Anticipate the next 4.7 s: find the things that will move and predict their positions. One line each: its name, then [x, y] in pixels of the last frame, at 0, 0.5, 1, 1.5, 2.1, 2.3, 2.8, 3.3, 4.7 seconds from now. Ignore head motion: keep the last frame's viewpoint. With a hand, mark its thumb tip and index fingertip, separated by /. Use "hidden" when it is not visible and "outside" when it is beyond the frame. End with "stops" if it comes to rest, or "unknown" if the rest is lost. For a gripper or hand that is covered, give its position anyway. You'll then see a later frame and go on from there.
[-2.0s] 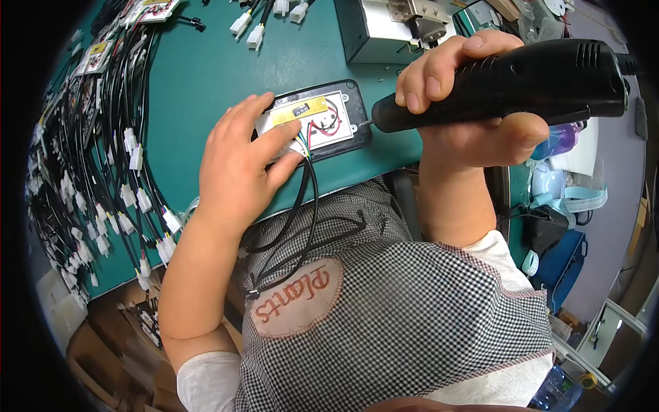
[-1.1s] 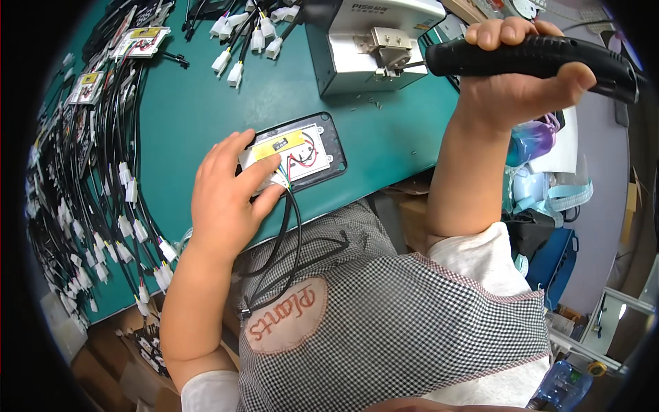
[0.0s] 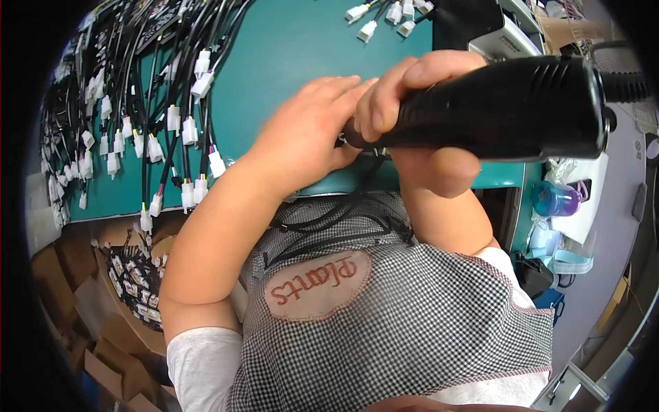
black electric screwdriver: [479, 109] [466, 205] [578, 160] [561, 103] [547, 89] [540, 87] [543, 92] [544, 94] [535, 90]
white display module with cables: [375, 114] [386, 116] outside hidden hidden hidden hidden hidden hidden
black plastic bezel frame: hidden [391, 115] outside hidden hidden hidden hidden hidden hidden
black plastic bezel frame: hidden hidden hidden hidden outside outside [298, 85] [345, 115] [353, 113]
white display module with cables: outside outside outside outside outside outside outside outside [351, 113]
left hand: [346, 146]/[373, 85] [350, 145]/[368, 100] unknown
right hand: [468, 207]/[401, 61] [416, 272]/[423, 153] [602, 250]/[596, 134] [588, 183]/[537, 76] [578, 149]/[518, 62] [586, 140]/[523, 58] [593, 136]/[552, 59] [594, 144]/[553, 61] [583, 131]/[557, 65]

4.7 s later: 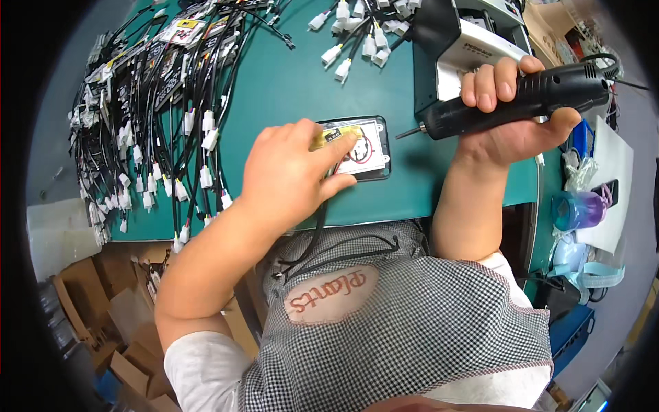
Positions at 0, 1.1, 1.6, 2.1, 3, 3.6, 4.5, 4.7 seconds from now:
black electric screwdriver: [517, 100] [593, 138] [577, 135] [501, 107] [594, 126] [592, 133] [501, 158] [504, 173]
black plastic bezel frame: [345, 150] [360, 157] [362, 157] [365, 157] [363, 158] [365, 156] stops
white display module with cables: [346, 149] [360, 154] [360, 156] stops
left hand: [341, 183]/[348, 142] [346, 180]/[357, 146] [348, 180]/[357, 147] [353, 181]/[361, 148] [349, 182]/[358, 148] [349, 179]/[360, 146] [355, 177]/[365, 146] [359, 178]/[367, 146]
right hand: [581, 135]/[534, 65] [622, 204]/[605, 110] [620, 207]/[586, 100] [521, 157]/[469, 69] [630, 182]/[602, 99] [626, 188]/[599, 105] [500, 232]/[457, 110] [485, 251]/[450, 128]

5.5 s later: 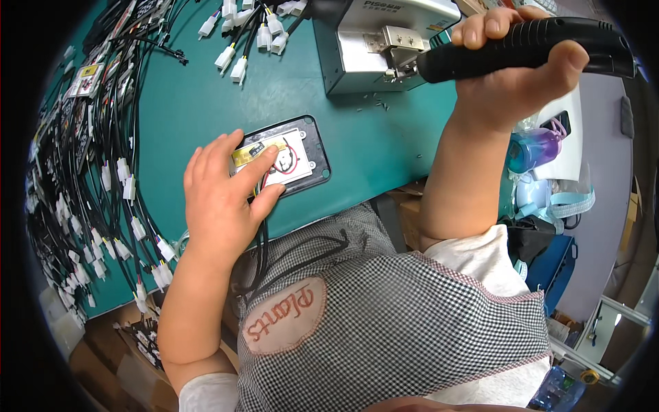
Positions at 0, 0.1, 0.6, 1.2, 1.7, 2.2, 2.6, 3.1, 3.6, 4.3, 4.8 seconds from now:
black electric screwdriver: [527, 49] [522, 73] [292, 204] [202, 213] [292, 157] [403, 49] [427, 38] [400, 18] [381, 31] [404, 37] [404, 33]
black plastic bezel frame: [282, 159] [284, 157] [270, 152] [264, 153] [258, 154] [222, 27] outside stops
white display module with cables: [275, 160] [277, 159] [268, 152] [262, 154] [257, 156] [221, 26] outside stops
black plastic bezel frame: hidden hidden hidden hidden hidden hidden hidden hidden [91, 47] [258, 149] [231, 152]
left hand: [268, 189]/[268, 151] [264, 191]/[267, 150] [239, 197]/[232, 153] [250, 199]/[237, 142] [236, 197]/[234, 153] unknown
right hand: [591, 101]/[523, 14] [597, 140]/[519, 23] [428, 306]/[232, 161] [235, 306]/[169, 175] [313, 265]/[235, 127] [533, 118]/[376, 4] [523, 161]/[352, 26] [466, 71]/[341, 31] [494, 56]/[350, 3] [516, 37]/outside [525, 40]/outside

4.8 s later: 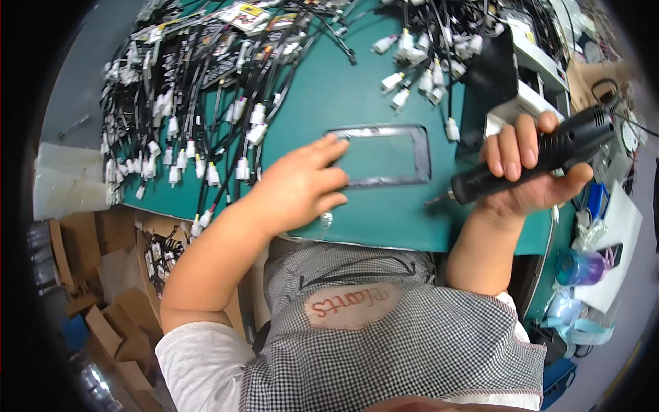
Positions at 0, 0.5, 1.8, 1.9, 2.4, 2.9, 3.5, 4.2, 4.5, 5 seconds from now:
black electric screwdriver: [535, 154] [530, 152] [569, 215] [569, 214] [566, 204] [597, 214] [579, 184] [527, 174] [556, 181] [594, 181]
black plastic bezel frame: [378, 157] [404, 181] [404, 181] [404, 181] [410, 180] [415, 184] stops
white display module with cables: hidden hidden [389, 179] [388, 175] [411, 180] [415, 183] stops
left hand: [336, 199]/[341, 181] [275, 94]/[279, 58] [368, 197]/[386, 163] [362, 194]/[390, 165] [388, 201]/[405, 179] stops
right hand: [594, 183]/[551, 116] [586, 175]/[537, 114] [605, 267]/[595, 192] [605, 264]/[594, 191] [597, 263]/[586, 181] [617, 279]/[622, 201] [622, 238]/[596, 157] [493, 222]/[497, 140] [578, 234]/[557, 154] [632, 215]/[608, 156]

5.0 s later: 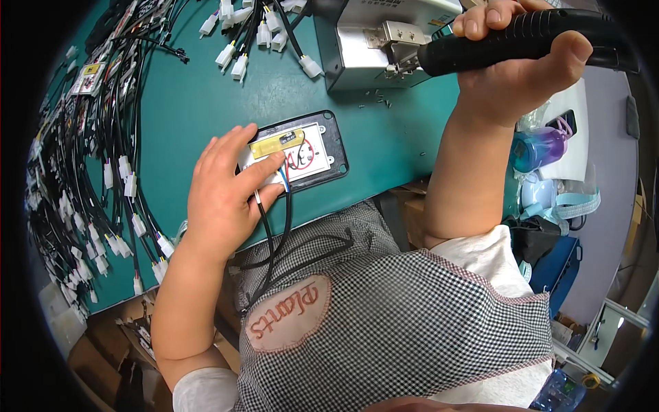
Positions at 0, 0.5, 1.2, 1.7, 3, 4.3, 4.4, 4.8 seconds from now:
black electric screwdriver: [527, 39] [451, 112] [454, 119] [550, 85] [260, 169] [438, 61] [435, 60] [417, 54]
black plastic bezel frame: [299, 152] [297, 153] [288, 155] [294, 154] [286, 161] hidden hidden outside
white display module with cables: [291, 154] [292, 150] [285, 156] [286, 155] [290, 162] hidden hidden outside
left hand: [269, 192]/[276, 156] [271, 189]/[278, 155] [269, 191]/[276, 156] [274, 192]/[278, 159] [267, 184]/[258, 133] unknown
right hand: [613, 71]/[532, 3] [508, 207]/[412, 79] [400, 226]/[360, 118] [602, 151]/[559, 49] [272, 269]/[212, 126] [536, 104]/[420, 25] [537, 106]/[412, 24] [484, 138]/[356, 48]

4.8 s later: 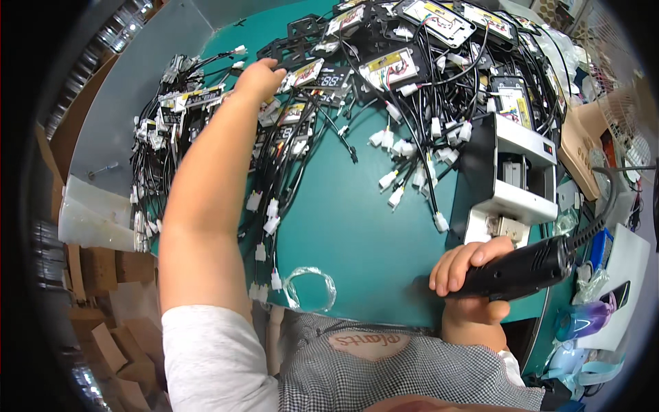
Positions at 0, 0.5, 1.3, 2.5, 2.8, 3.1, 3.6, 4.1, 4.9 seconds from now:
black electric screwdriver: [501, 275] [497, 259] [499, 266] [500, 272] [516, 256] [528, 251] [526, 251] [578, 288] [537, 277]
black plastic bezel frame: [280, 54] [286, 48] [376, 274] [378, 275] [378, 275] [394, 271] [398, 266] [408, 267] [407, 267]
white display module with cables: [269, 103] [269, 103] [269, 103] [179, 160] [123, 214] [389, 268] [394, 263] [399, 263] [400, 263]
left hand: [284, 73]/[272, 63] [275, 63]/[264, 70] [354, 251]/[347, 242] unknown
right hand: [504, 325]/[480, 254] [493, 305]/[475, 242] [541, 301]/[502, 240] [538, 312]/[503, 243] [565, 288]/[527, 228] [573, 283]/[546, 228] [573, 287]/[542, 230] [596, 346]/[600, 275] [582, 329]/[559, 241]

